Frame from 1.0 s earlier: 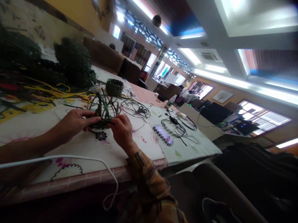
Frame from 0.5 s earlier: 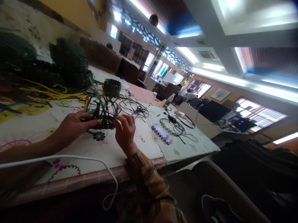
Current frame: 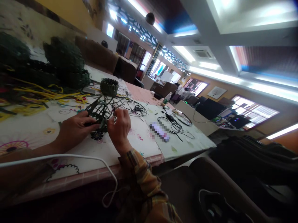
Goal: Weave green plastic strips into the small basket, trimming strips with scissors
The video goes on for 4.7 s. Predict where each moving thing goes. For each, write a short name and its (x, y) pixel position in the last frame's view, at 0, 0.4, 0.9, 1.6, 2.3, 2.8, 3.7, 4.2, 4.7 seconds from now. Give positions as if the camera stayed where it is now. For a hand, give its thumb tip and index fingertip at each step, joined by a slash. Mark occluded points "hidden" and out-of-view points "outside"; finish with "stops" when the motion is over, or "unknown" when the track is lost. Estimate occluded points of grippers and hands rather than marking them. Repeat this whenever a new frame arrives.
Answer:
small unfinished green woven basket: (99, 119) (97, 113) (96, 111) (97, 115) (97, 120) (95, 118) (94, 113) (99, 115) (97, 115)
left hand: (100, 124)/(97, 124) (95, 119)/(94, 119) (94, 117)/(91, 117) (97, 121)/(94, 122) (96, 120)/(95, 122) (94, 118)/(93, 119) (91, 114)/(89, 116) (96, 119)/(93, 120) (95, 119)/(93, 121)
right hand: (114, 116)/(113, 115) (111, 120)/(106, 113) (124, 115)/(124, 118) (101, 100)/(104, 81) (106, 110)/(107, 92) (107, 114)/(113, 108) (108, 119)/(109, 117) (116, 107)/(114, 109) (111, 106)/(111, 107)

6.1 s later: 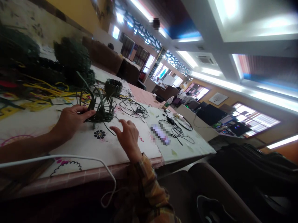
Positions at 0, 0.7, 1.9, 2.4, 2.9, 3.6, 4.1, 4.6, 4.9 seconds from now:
small unfinished green woven basket: (100, 111) (108, 116) (101, 115) (100, 116) (101, 116) (99, 118) (98, 119) (102, 115) (103, 117)
left hand: (96, 111)/(93, 113) (103, 121)/(99, 123) (98, 114)/(95, 115) unknown
right hand: (108, 128)/(115, 124) (119, 109)/(119, 112) (109, 124)/(110, 122) (108, 127)/(103, 123) (108, 126)/(103, 117) (99, 127)/(103, 114) (100, 126)/(101, 116) (101, 121)/(107, 110) (100, 123)/(108, 113)

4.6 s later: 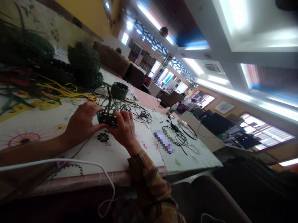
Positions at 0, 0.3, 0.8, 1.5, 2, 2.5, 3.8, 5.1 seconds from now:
small unfinished green woven basket: (108, 118) (108, 120) (112, 119) (112, 118) (112, 118) (109, 117) (114, 116) (107, 117)
left hand: (108, 123)/(104, 110) (108, 124)/(106, 114) (105, 120)/(103, 107) (107, 124)/(104, 110) (106, 122)/(102, 111) (96, 110)/(96, 106) (104, 118)/(99, 109) (100, 115)/(93, 117)
right hand: (106, 124)/(113, 113) (105, 125)/(113, 116) (110, 125)/(117, 117) (111, 127)/(123, 118) (113, 127)/(125, 117) (115, 128)/(126, 117) (114, 127)/(126, 117) (118, 124)/(117, 118)

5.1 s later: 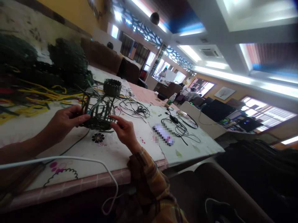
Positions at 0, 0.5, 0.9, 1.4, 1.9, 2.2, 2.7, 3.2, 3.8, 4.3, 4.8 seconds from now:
small unfinished green woven basket: (98, 116) (101, 119) (101, 120) (101, 120) (100, 121) (101, 121) (101, 120) (104, 119) (105, 117) (107, 115) (107, 114)
left hand: (89, 116)/(82, 119) (91, 116)/(87, 107) (94, 120)/(94, 113) (93, 121)/(93, 119) (93, 122)/(97, 117) (94, 124)/(98, 118) (94, 124)/(96, 124) (96, 124)/(98, 115) (97, 123)/(98, 117) (95, 124)/(100, 121) (96, 126)/(102, 124)
right hand: (110, 123)/(109, 116) (109, 124)/(106, 121) (108, 124)/(105, 122) (109, 124)/(105, 123) (108, 125)/(104, 124) (107, 125)/(104, 125) (107, 125)/(104, 124) (110, 123)/(107, 122) stops

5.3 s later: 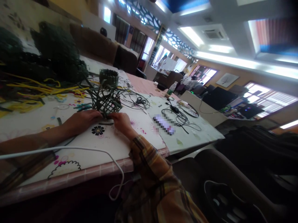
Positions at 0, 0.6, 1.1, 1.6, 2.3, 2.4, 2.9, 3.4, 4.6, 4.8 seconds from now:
small unfinished green woven basket: (105, 106) (103, 110) (104, 110) (101, 110) (100, 112) (100, 112) (97, 114) (98, 114) (98, 114) (99, 116)
left hand: (100, 118)/(101, 118) (99, 113)/(95, 106) (99, 115)/(98, 113) (99, 113)/(97, 111) (92, 107)/(93, 107) (92, 107)/(93, 107) (91, 109)/(95, 107) (96, 117)/(95, 111) (96, 117)/(95, 117) (97, 120)/(95, 120)
right hand: (112, 117)/(107, 115) (109, 116)/(105, 115) (109, 117)/(105, 117) (108, 116)/(104, 114) (105, 118)/(102, 117) (105, 117)/(101, 117) (105, 116)/(102, 117) (103, 118)/(102, 118) (106, 119)/(98, 114) (105, 119)/(99, 118)

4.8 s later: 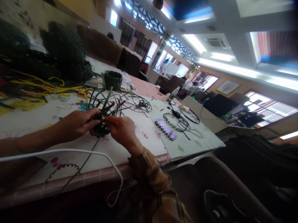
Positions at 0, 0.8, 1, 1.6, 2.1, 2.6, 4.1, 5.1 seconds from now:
right hand: (108, 121)/(102, 120) (101, 123)/(99, 120) (103, 122)/(99, 121) (105, 123)/(102, 123) (104, 125)/(102, 127) (106, 128)/(103, 129) (109, 122)/(103, 120) (105, 123)/(102, 126)

